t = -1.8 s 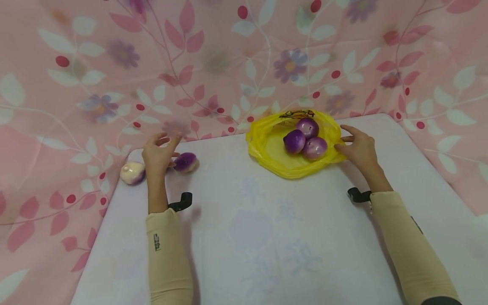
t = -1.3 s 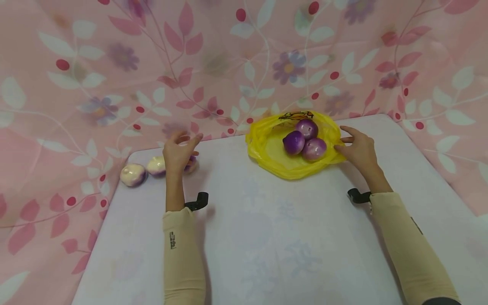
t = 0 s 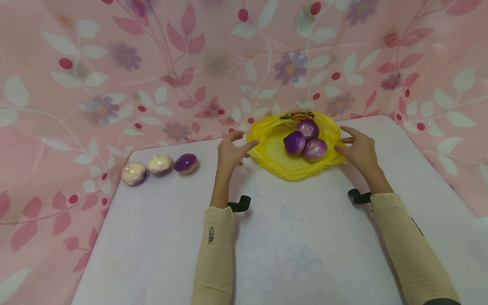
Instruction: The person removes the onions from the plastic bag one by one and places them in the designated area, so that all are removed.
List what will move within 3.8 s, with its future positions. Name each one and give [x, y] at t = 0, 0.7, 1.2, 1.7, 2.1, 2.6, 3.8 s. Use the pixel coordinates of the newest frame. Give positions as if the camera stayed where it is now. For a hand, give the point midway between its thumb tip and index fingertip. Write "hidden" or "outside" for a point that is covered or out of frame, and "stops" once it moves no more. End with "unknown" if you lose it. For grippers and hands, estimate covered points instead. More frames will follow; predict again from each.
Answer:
left hand: [249, 136] [271, 141] [280, 142] [288, 143] [292, 145] stops

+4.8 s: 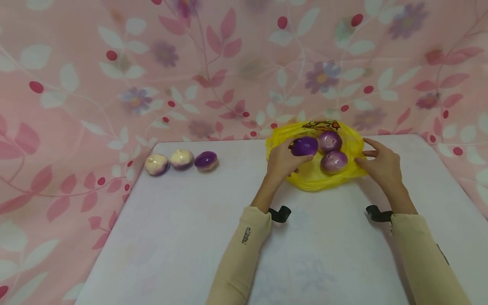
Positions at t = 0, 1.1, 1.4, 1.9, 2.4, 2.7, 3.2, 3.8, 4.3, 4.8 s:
dark purple onion: [305, 147] [301, 148] [300, 148] [300, 148] [300, 149] [297, 150] [283, 154] [266, 156] [249, 158] [233, 168]
left hand: [305, 147] [299, 148] [299, 148] [299, 148] [300, 149] [296, 149] [282, 155] [265, 157] [247, 160] [231, 169]

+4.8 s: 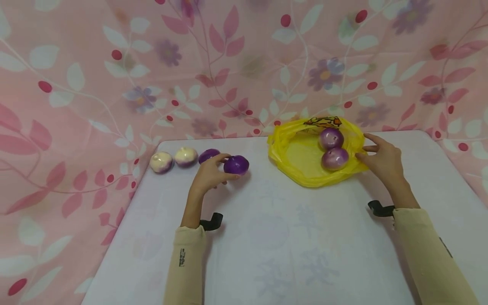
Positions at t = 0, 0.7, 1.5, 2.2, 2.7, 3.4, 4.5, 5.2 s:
dark purple onion: [236, 165] [216, 176] [209, 177] stops
left hand: [234, 166] [212, 176] [204, 177] [203, 175] [201, 175] [203, 169] [253, 151] [295, 150]

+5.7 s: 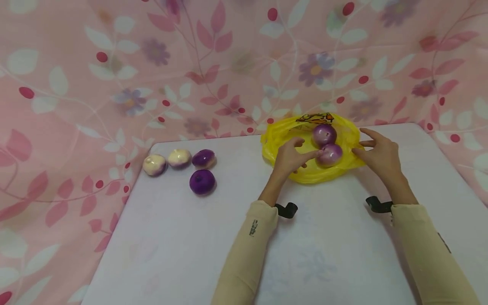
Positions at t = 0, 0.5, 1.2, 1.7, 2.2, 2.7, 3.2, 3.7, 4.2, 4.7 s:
pale purple onion: [329, 155] [329, 155] [330, 154] [330, 154] [326, 153] [313, 151] [298, 145] [285, 139] [265, 139] [244, 140]
left hand: [312, 147] [317, 149] [331, 155] [331, 157] [325, 154] [311, 153] [297, 146] [283, 140] [263, 137] [242, 139]

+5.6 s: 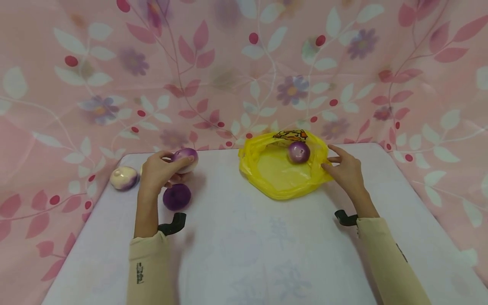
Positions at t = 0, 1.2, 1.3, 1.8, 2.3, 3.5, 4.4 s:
pale purple onion: [185, 159] [151, 191] stops
left hand: [181, 158] [147, 190] [147, 192] [145, 195] [150, 178] [251, 148] [281, 151]

